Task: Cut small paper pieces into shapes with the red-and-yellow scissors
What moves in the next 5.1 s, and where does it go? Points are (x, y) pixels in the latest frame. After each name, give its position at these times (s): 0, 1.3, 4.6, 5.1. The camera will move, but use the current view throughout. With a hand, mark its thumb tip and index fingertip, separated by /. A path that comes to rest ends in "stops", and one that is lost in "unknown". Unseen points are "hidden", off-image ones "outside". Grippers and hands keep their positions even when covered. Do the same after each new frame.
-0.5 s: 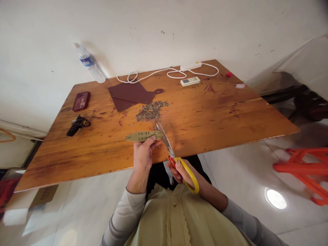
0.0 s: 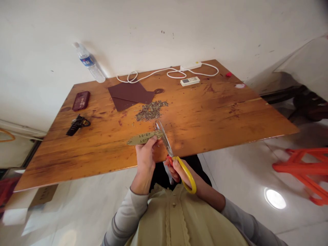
right hand: (170, 158)/(167, 168) (172, 158)/(166, 167) (172, 164)/(171, 173) (170, 165)/(175, 175)

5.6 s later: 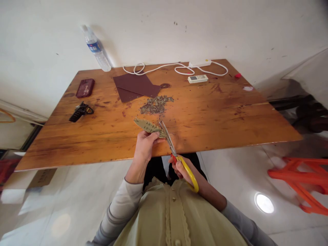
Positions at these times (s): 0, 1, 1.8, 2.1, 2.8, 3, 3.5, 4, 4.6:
red-and-yellow scissors: (174, 151) (174, 150) (170, 149) (171, 147) (173, 144) (173, 143) (172, 144) (171, 146) (171, 147)
leaf-shaped tan printed paper piece: (150, 128) (145, 128) (147, 127) (147, 131) (142, 125) (144, 125) (159, 131) (158, 130) (155, 129)
left hand: (163, 132)/(160, 131) (160, 130)/(157, 131) (162, 131)/(158, 130) (158, 131)/(156, 133) (151, 131)/(144, 134) (148, 131)/(145, 136) (161, 135)/(157, 139) (162, 134)/(157, 136) (162, 134)/(156, 139)

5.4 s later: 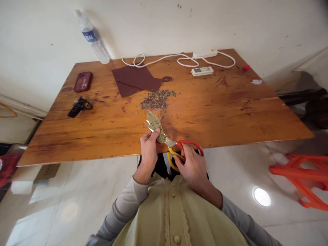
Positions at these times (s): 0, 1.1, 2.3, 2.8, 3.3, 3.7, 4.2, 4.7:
red-and-yellow scissors: (172, 143) (172, 143) (172, 142) (174, 140) (177, 142) (175, 145) (173, 150) (172, 151)
leaf-shaped tan printed paper piece: (155, 126) (156, 128) (149, 124) (148, 129) (156, 129) (161, 131) (163, 134) (162, 135)
left hand: (161, 129)/(159, 136) (162, 129)/(159, 132) (152, 123)/(152, 128) (154, 127)/(149, 132) (161, 128)/(156, 132) (168, 131)/(162, 134) (171, 132)/(165, 134) (170, 132)/(165, 134)
right hand: (177, 152)/(178, 145) (175, 152)/(177, 145) (175, 153)/(176, 146) (177, 152)/(179, 145) (180, 152)/(170, 159) (178, 155)/(168, 165) (171, 159)/(167, 165) (171, 161)/(167, 168)

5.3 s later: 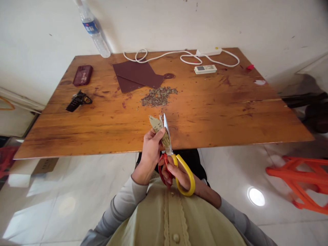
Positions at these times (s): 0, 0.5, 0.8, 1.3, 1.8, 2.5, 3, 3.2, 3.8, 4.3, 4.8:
leaf-shaped tan printed paper piece: (160, 131) (159, 130) (162, 131) (152, 127) (159, 130) (166, 131) (163, 133) (162, 133) (160, 129) (163, 131) (163, 133)
left hand: (168, 128)/(163, 132) (167, 126)/(162, 132) (170, 130)/(165, 131) (158, 125)/(158, 129) (164, 131)/(159, 131) (166, 133)/(160, 135) (166, 131)/(162, 128) (164, 131)/(162, 131) (161, 126)/(158, 135) (167, 129)/(162, 133) (167, 129)/(164, 133)

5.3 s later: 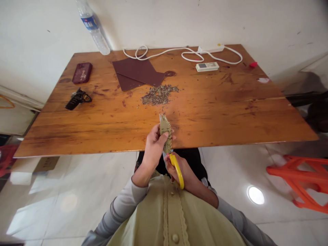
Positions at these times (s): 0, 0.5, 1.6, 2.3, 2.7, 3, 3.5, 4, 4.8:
red-and-yellow scissors: (169, 150) (170, 150) (169, 149) (169, 148) (173, 143) (175, 143) stops
leaf-shaped tan printed paper piece: (166, 133) (164, 128) (167, 136) (166, 131) (153, 124) (154, 126) (156, 127) (160, 130) (172, 135)
left hand: (171, 128)/(167, 130) (169, 124)/(166, 130) (173, 132)/(171, 132) (171, 125)/(169, 131) (154, 119)/(156, 121) (159, 126)/(154, 126) (159, 126)/(156, 129) (162, 128)/(156, 132) (174, 138)/(171, 140)
right hand: (165, 163)/(165, 163) (162, 165)/(163, 163) (167, 164)/(164, 164) (165, 164)/(164, 165) (171, 161)/(166, 163) (172, 161)/(167, 160) (176, 161)/(164, 157) (177, 158)/(166, 157) (177, 155)/(168, 161)

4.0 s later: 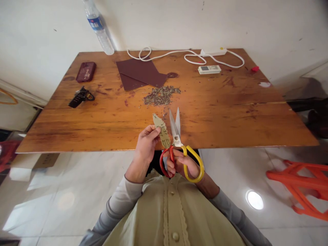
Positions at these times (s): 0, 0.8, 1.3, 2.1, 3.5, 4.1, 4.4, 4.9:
red-and-yellow scissors: (177, 141) (177, 142) (177, 143) (178, 142) (179, 141) (178, 143) (176, 145) (175, 148)
leaf-shaped tan printed paper piece: (162, 131) (173, 136) (174, 134) (173, 134) (163, 131) (163, 132) (160, 129) (165, 130)
left hand: (164, 128)/(157, 132) (175, 139)/(173, 140) (174, 137)/(172, 139) (172, 136)/(168, 140) (168, 134)/(163, 132) (168, 135)/(165, 132) (165, 129)/(160, 132) (173, 131)/(167, 130)
right hand: (178, 158)/(166, 158) (178, 156)/(169, 161) (179, 156)/(169, 160) (179, 156)/(170, 160) (182, 155)/(170, 160) (179, 156)/(170, 158) (177, 160)/(170, 159) (173, 163)/(167, 164)

